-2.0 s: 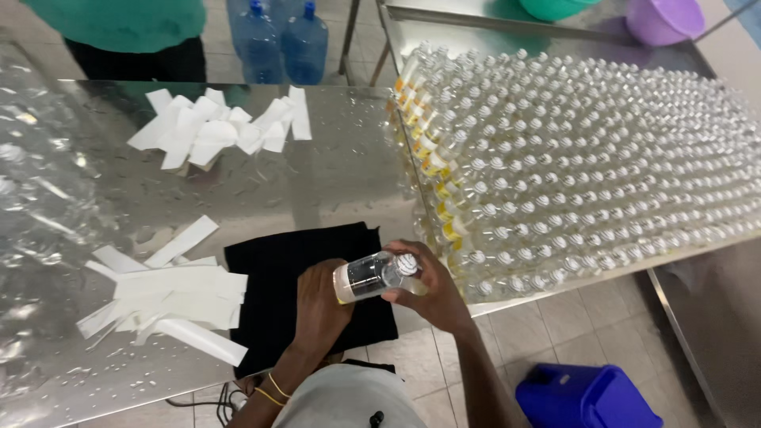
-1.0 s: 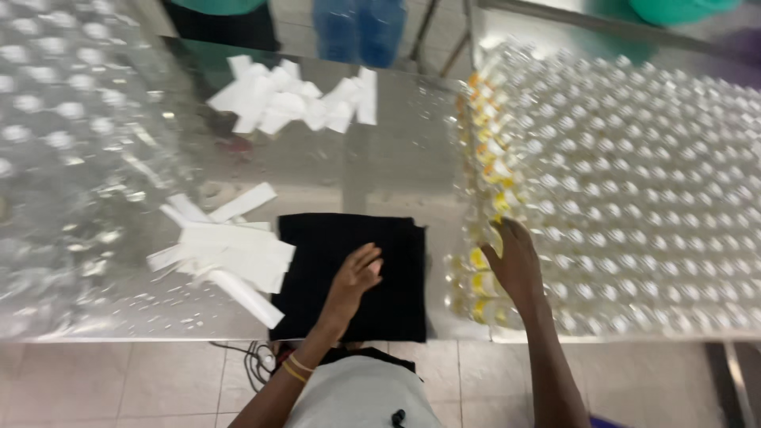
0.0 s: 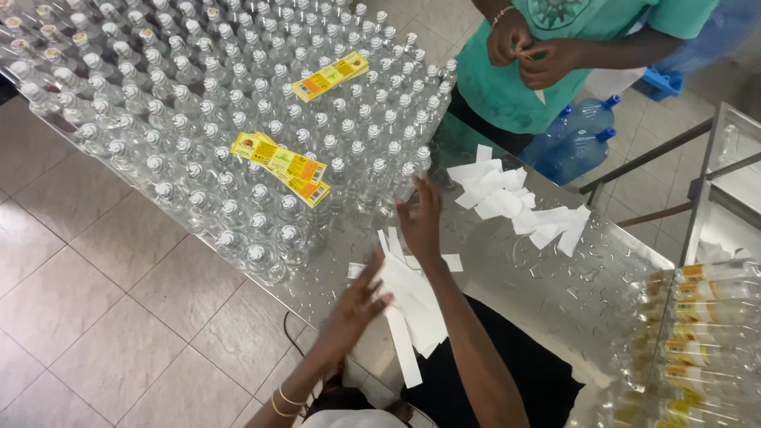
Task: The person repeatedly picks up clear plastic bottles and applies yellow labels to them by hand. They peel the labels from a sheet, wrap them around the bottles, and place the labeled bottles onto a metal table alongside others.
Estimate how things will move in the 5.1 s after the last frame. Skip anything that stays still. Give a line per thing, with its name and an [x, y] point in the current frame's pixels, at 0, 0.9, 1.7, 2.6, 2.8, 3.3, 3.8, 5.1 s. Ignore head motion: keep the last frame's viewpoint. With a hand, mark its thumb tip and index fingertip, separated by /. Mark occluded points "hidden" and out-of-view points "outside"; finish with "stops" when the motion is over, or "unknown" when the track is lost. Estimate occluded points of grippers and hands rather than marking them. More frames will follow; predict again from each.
clear plastic bottle with white cap: [413, 178] [466, 282] [489, 382] stops
yellow label: [281, 159] [281, 159] [287, 168] [581, 379] [590, 387] [585, 373] [564, 368] [567, 413]
left hand: [389, 292]/[385, 250] [332, 197]/[321, 178] [311, 180]/[312, 176] [559, 368]/[558, 356] [570, 378]/[572, 369] [538, 368]/[531, 350] [536, 354]/[536, 344] [553, 394]/[558, 385]
right hand: [400, 201]/[417, 176] [477, 282]/[518, 269] [492, 347]/[499, 350] [575, 391]/[594, 370] [584, 398]/[593, 371] [621, 396]/[634, 393] [576, 394]/[600, 383] [576, 400]/[561, 379]

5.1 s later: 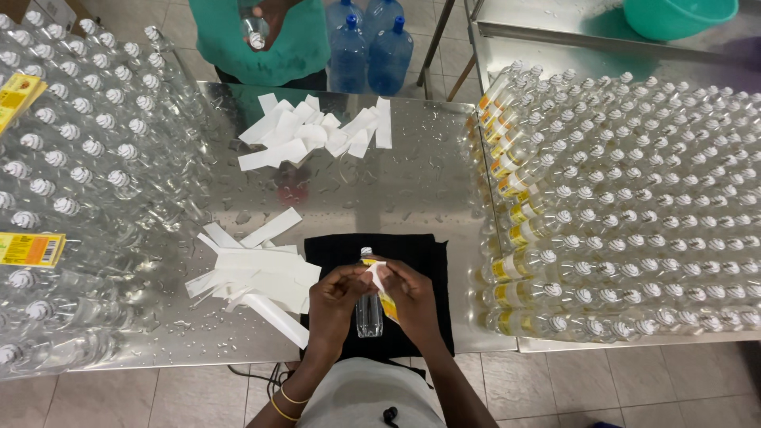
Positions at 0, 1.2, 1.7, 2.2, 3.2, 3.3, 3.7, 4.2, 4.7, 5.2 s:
yellow label: [383, 287] [373, 272] [367, 284] [372, 263] [367, 285] [367, 292] [370, 314] stops
white backing paper strip: hidden [348, 280] [355, 285] [304, 262] [277, 268] stops
left hand: [368, 279]/[370, 269] [333, 273]/[336, 261] [371, 292]/[370, 264] [268, 260]/[279, 254] [351, 293]/[341, 280] [354, 297]/[346, 288] [354, 314]/[347, 318] [354, 317]/[349, 322] [352, 319]/[347, 324] [358, 317]/[351, 320]
right hand: [383, 272]/[371, 263] [392, 263]/[385, 260] [373, 284]/[367, 281] [412, 267]/[405, 268] [398, 309]/[383, 313] [395, 309]/[385, 310] [388, 315]/[390, 315] [389, 316]/[392, 314] [387, 319]/[392, 314] [372, 321]/[391, 314]

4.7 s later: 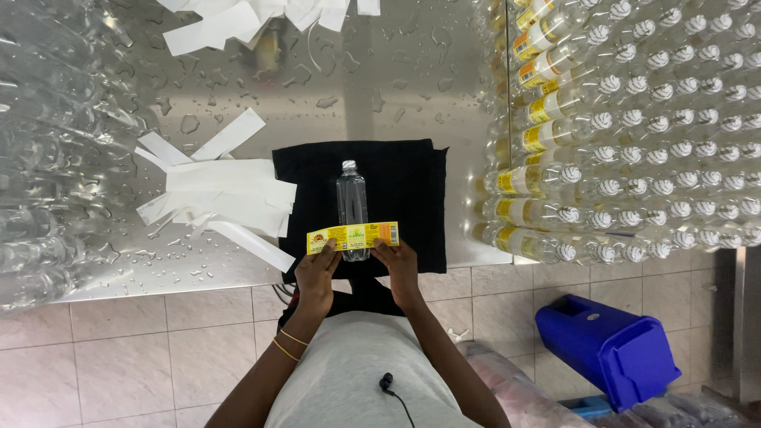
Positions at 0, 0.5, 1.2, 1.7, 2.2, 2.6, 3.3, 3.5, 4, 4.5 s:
clear plastic bottle with white cap: [352, 210] [353, 209] [331, 218] [343, 219] [382, 213] [427, 217] [485, 169] [509, 141] [515, 143] [518, 148]
yellow label: [353, 237] [354, 234] [369, 223] [381, 234] [327, 195] [370, 204] [455, 170] [495, 145] [503, 147] [505, 152]
left hand: [334, 241]/[330, 244] [342, 236]/[335, 238] [330, 203]/[329, 205] [347, 213]/[327, 196] [402, 222]/[346, 163] [400, 248]/[375, 208] [462, 200]/[447, 142] [442, 194]/[412, 141] [374, 225]/[360, 193] [299, 305]/[325, 205]
right hand: [373, 240]/[379, 232] [357, 244]/[378, 231] [359, 269]/[383, 238] [376, 238]/[381, 204] [367, 244]/[425, 163] [439, 216]/[474, 183] [491, 185]/[498, 147] [508, 148]/[522, 120] [517, 149]/[523, 115] [312, 203]/[293, 123]

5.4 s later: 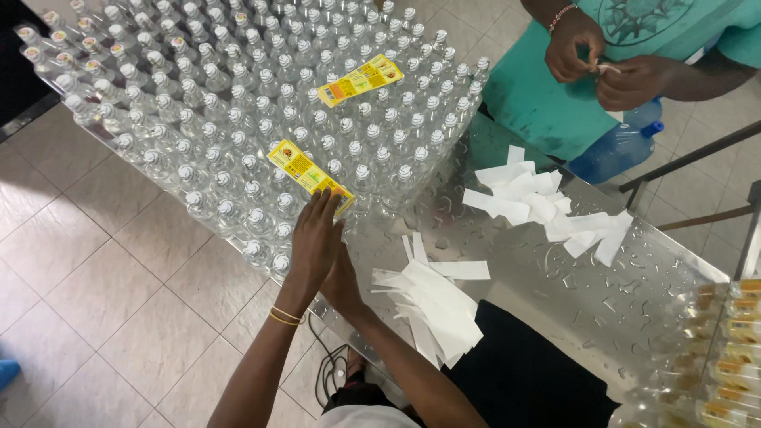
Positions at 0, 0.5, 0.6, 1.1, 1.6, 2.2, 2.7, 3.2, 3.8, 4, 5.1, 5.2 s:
clear plastic bottle with white cap: hidden [435, 334] [472, 355] [509, 391] [528, 415] [528, 415] [528, 415] [528, 415] [528, 415] [545, 414] outside outside
yellow label: [309, 175] [310, 173] [313, 174] [304, 166] [531, 321] [589, 405] [603, 407] [596, 406] [593, 409] outside [589, 408] [607, 422]
left hand: [341, 222]/[339, 197] [330, 207]/[336, 200] [327, 200]/[328, 195] [315, 199]/[323, 197] [511, 329]/[505, 308] [572, 399]/[566, 382] [585, 404]/[584, 391] [584, 402]/[586, 391] [579, 402]/[582, 387] outside/[579, 381] [565, 390]/[571, 386] [576, 401]/[585, 397]
right hand: [310, 268]/[325, 242] [432, 339]/[451, 319] [472, 351]/[487, 337] [509, 376]/[526, 377] [555, 395]/[578, 378] outside/[605, 401] outside/[615, 403] outside/[603, 402] [598, 426]/[600, 400] outside/[648, 408] outside outside/[632, 424]

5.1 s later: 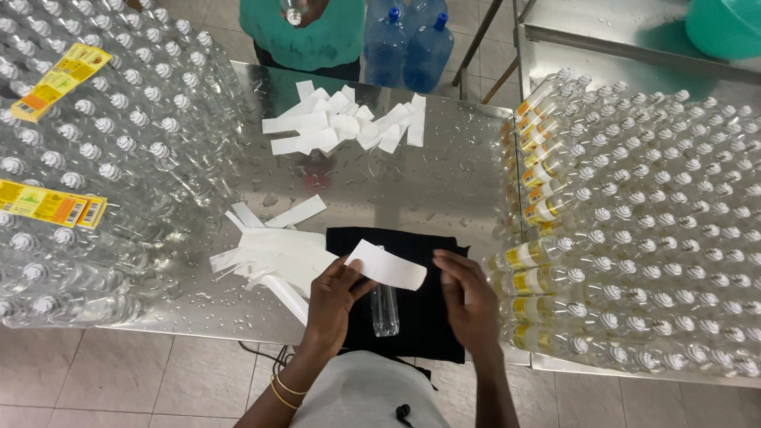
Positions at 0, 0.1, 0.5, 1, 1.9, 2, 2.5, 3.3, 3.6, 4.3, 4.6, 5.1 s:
yellow label: [386, 265] [395, 267] [388, 269] [377, 278] [393, 296] [406, 275] [414, 297] [373, 280] [387, 287] [394, 291] [370, 285] [410, 266]
white backing paper strip: hidden hidden hidden hidden hidden [384, 277] [398, 308] [368, 295] [383, 304] [366, 286] [360, 279] [283, 248]
left hand: [359, 263]/[369, 257] [370, 266]/[381, 259] [370, 274]/[371, 271] [368, 277]/[375, 277] [376, 287]/[381, 289] [368, 283]/[376, 282] [343, 272]/[356, 265] [358, 273]/[366, 260] [373, 283]/[380, 266] [376, 289]/[382, 271] [347, 267]/[359, 265] [244, 239]/[236, 235]
right hand: [446, 278]/[433, 265] [402, 282]/[404, 257] [378, 287]/[387, 254] [379, 291]/[375, 268] [410, 273]/[401, 279] [424, 270]/[414, 273] [433, 299]/[426, 308] [433, 274]/[425, 265] [403, 277]/[397, 269] [387, 290]/[382, 283] [383, 289]/[378, 283] [451, 273]/[447, 275]

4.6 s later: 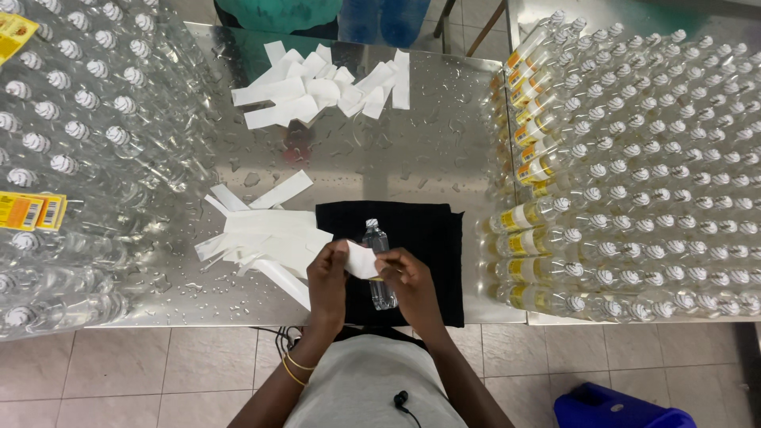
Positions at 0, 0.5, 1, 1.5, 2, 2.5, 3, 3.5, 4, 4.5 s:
clear plastic bottle with white cap: [379, 264] [379, 264] [379, 264] [379, 264] [379, 264] [379, 264] [379, 264] [375, 252] [365, 251] [378, 253]
yellow label: [366, 263] [406, 239] [384, 240] [386, 269] [382, 285] [382, 287] [382, 288] [392, 273] [404, 255] [402, 279]
white backing paper strip: [354, 256] [270, 228] [273, 223] stops
left hand: [340, 245]/[352, 242] [227, 223]/[217, 219] [390, 272]/[371, 241] [371, 273]/[369, 277] [366, 289]/[361, 292] [368, 290]/[363, 295] [369, 289]/[362, 292] [370, 283]/[358, 278] [375, 249]/[357, 239] [390, 261]/[366, 234]
right hand: [380, 266]/[374, 260] [448, 243]/[444, 246] [408, 251]/[398, 247] [408, 271]/[407, 271] [404, 284]/[406, 278] [403, 286]/[406, 279] [397, 287]/[402, 281] [392, 293]/[416, 266] [380, 297]/[394, 265] [419, 267]/[420, 238]

